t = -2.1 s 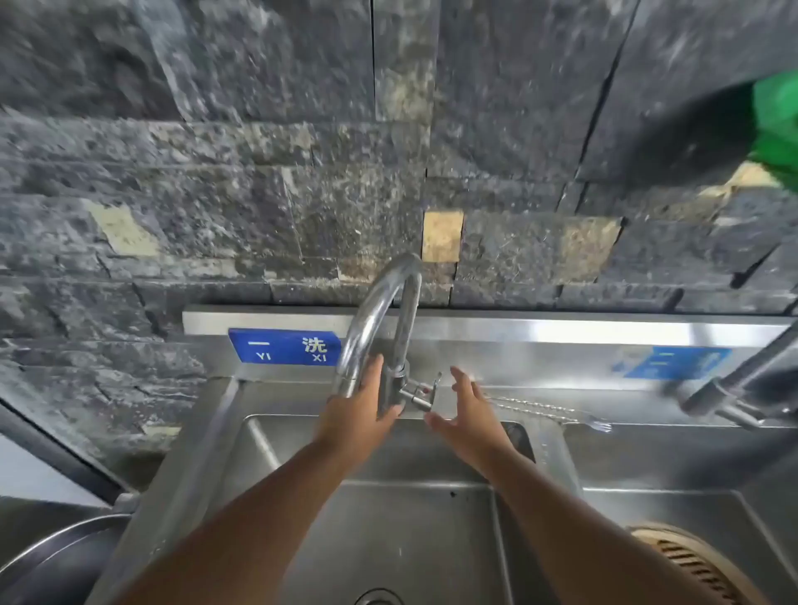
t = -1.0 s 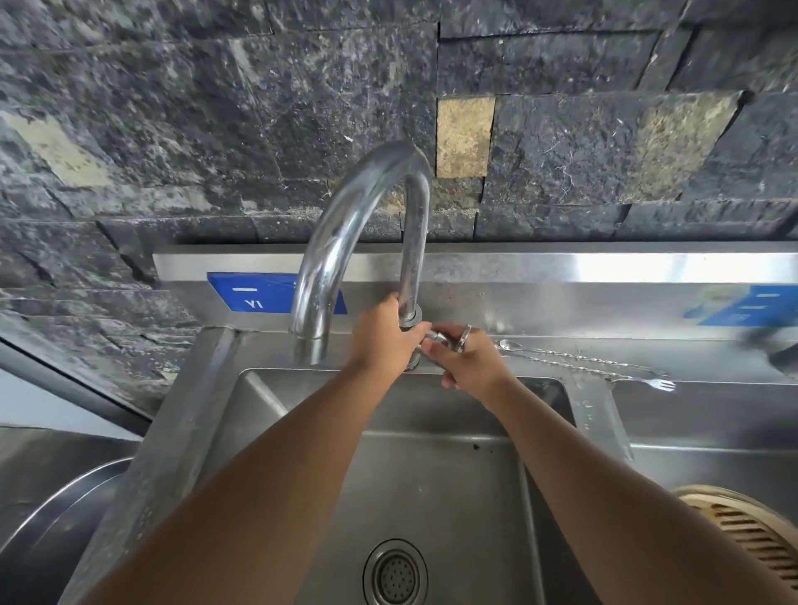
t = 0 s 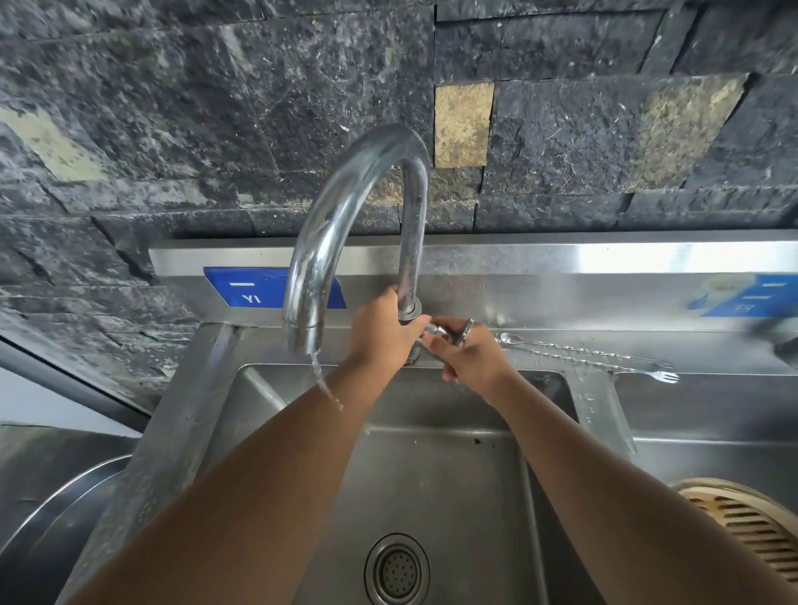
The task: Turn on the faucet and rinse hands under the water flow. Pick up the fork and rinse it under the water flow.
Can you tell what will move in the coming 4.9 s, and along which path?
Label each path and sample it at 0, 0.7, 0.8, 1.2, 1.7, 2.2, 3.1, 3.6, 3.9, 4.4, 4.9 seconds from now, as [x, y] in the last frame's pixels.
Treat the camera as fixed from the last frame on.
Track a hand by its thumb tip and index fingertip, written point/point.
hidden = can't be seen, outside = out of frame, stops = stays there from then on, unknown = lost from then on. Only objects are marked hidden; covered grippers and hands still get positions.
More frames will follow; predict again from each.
twisted metal bar spoon with fork end: [589, 362] [589, 362] [589, 362] [589, 362] [589, 362] [589, 362] [580, 378] [496, 496] [360, 560] outside outside
left hand: [427, 315]/[407, 303] [427, 314]/[406, 301] [427, 314]/[407, 300] [427, 317]/[405, 296] [418, 371]/[398, 346] [503, 390]/[491, 342] [489, 395]/[488, 360] [474, 438]/[480, 445] [361, 467]/[370, 480] [304, 536]/[314, 558] [294, 586]/[298, 596]
right hand: [426, 334]/[420, 325] [425, 333]/[420, 325] [425, 332]/[420, 325] [421, 336]/[422, 325] [472, 374]/[481, 340] [566, 364]/[561, 346] [593, 375]/[579, 366] [492, 474]/[495, 463] [366, 511]/[377, 536] [294, 517]/[314, 458] [302, 499]/[282, 514]

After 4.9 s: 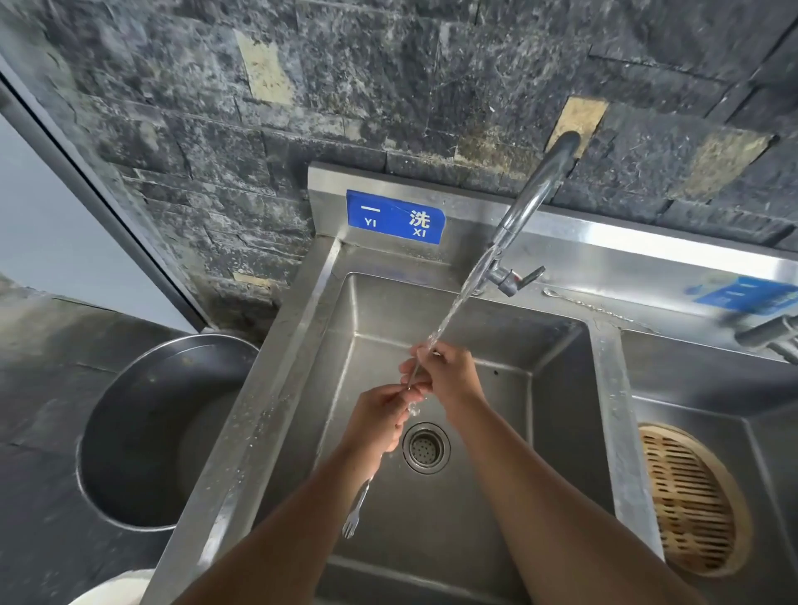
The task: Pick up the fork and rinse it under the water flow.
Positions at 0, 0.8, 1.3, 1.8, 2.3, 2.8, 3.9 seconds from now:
twisted metal bar spoon with fork end: [390, 434] [397, 426] [403, 421] [406, 412] [426, 391] [429, 378] [434, 335]
left hand: [416, 398]/[422, 402] [415, 380]/[426, 391] [421, 378]/[426, 382] [420, 374]/[432, 378] [447, 315]/[454, 327] [439, 331]/[448, 353] [413, 373]/[413, 398]
right hand: [423, 353]/[412, 358] [440, 342]/[423, 347] [434, 338]/[424, 338] [431, 336]/[424, 346] [446, 302]/[440, 314] [451, 290]/[445, 302] [467, 249]/[456, 260]

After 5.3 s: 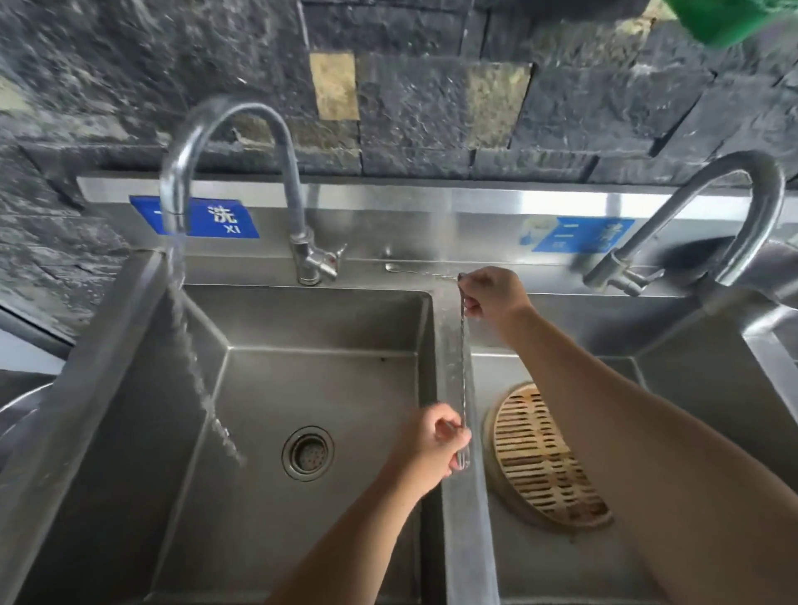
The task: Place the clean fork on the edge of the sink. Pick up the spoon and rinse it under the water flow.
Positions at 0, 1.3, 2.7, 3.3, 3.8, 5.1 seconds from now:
twisted metal bar spoon with fork end: [443, 276] [443, 276] [451, 280] [380, 325] [287, 383] [188, 446]
left hand: [465, 432]/[461, 435] [472, 396]/[463, 400] [395, 330]/[387, 278] [414, 302]/[389, 293] [257, 353]/[267, 352] [191, 403]/[201, 408]
right hand: [459, 283]/[463, 291] [459, 295]/[472, 304] [467, 276]/[469, 275] [469, 290]/[470, 288] [293, 397]/[303, 400] [200, 349]/[189, 355]

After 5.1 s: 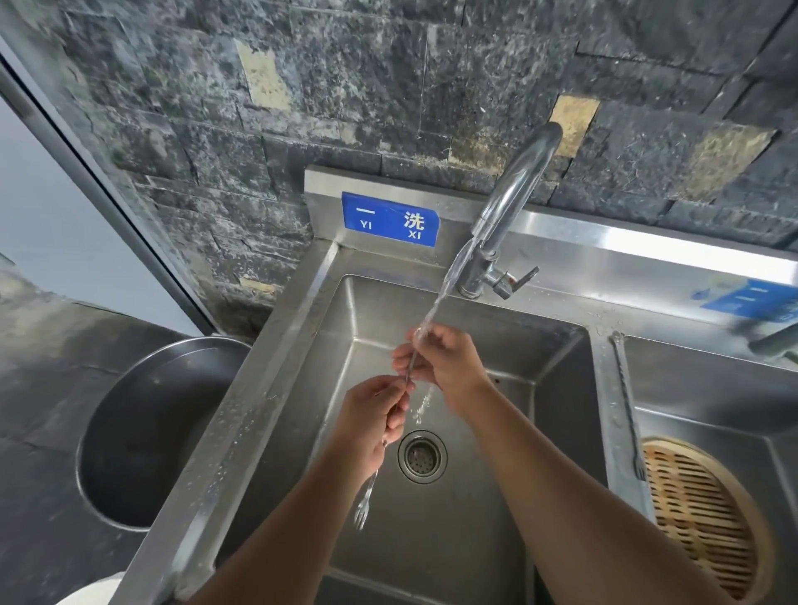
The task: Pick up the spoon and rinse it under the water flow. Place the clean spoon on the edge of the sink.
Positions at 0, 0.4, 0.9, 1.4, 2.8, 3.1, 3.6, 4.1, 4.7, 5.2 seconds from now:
twisted metal bar spoon with fork end: [391, 424] [394, 424] [396, 419] [399, 398] [425, 333] [426, 320] [429, 316] [522, 347] [638, 387] [607, 394]
left hand: [404, 386]/[413, 392] [407, 382]/[409, 389] [410, 385]/[410, 391] [405, 354]/[420, 364] [422, 334]/[423, 361] [407, 354]/[404, 385] [401, 373]/[409, 391] [485, 396]/[486, 401] [632, 432]/[629, 425] [614, 432]/[609, 428]
right hand: [415, 339]/[407, 343] [428, 328]/[409, 330] [430, 327]/[411, 331] [427, 313]/[409, 315] [453, 264]/[439, 271] [456, 250]/[445, 259] [464, 242]/[452, 250] [570, 276]/[550, 284] [634, 319]/[639, 331] [613, 340]/[611, 335]

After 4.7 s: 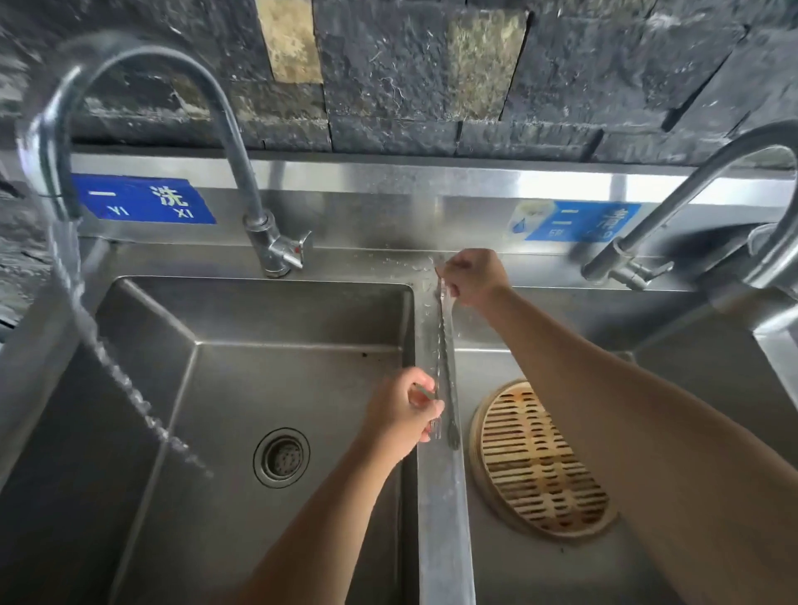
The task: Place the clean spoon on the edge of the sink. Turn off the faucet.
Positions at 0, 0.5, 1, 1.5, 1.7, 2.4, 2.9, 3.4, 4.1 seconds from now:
chrome faucet lever handle: [298, 250] [298, 250] [298, 250] [298, 250] [298, 250] [312, 246] [317, 247] [309, 243] [309, 242]
twisted metal bar spoon with fork end: [440, 349] [428, 359] [428, 360] [420, 338] stops
left hand: [435, 402]/[433, 394] [429, 402]/[425, 398] [429, 403]/[424, 400] [382, 389]/[380, 389] [301, 323]/[298, 322] [270, 225]/[268, 216] stops
right hand: [441, 270]/[446, 283] [440, 294]/[441, 289] [434, 289]/[439, 289] [408, 267]/[408, 269] [341, 270]/[346, 261] [290, 255]/[289, 239] [293, 253]/[295, 242] [289, 249]/[293, 246] [287, 247]/[293, 243]

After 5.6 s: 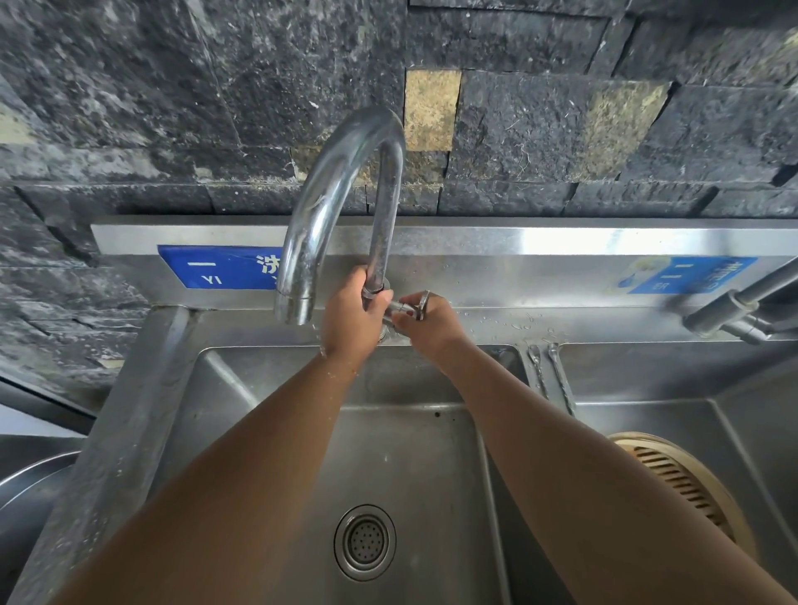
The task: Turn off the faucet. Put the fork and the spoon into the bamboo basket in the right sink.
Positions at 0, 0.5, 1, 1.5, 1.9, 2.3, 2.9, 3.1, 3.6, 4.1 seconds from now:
chrome faucet lever handle: [421, 306] [421, 305] [423, 308] [399, 316] stops
twisted metal bar spoon with fork end: [566, 392] [566, 392] [566, 392] [566, 392] [566, 392] [572, 432] [608, 422] [633, 446] [674, 519] [670, 525]
left hand: [387, 290]/[381, 286] [387, 291]/[382, 289] [393, 295]/[375, 273] [536, 411]/[468, 370] [642, 513]/[555, 480] [612, 512]/[544, 478] [605, 510]/[543, 478] [600, 508]/[543, 485] [601, 507]/[569, 504] [604, 508]/[575, 507]
right hand: [395, 312]/[396, 310] [393, 312]/[397, 308] [393, 325]/[417, 303] [576, 381]/[579, 383] [581, 428]/[597, 438] [587, 429]/[586, 440] [629, 426]/[623, 437] [643, 451]/[648, 464] [674, 522]/[681, 532] [669, 523]/[676, 537]

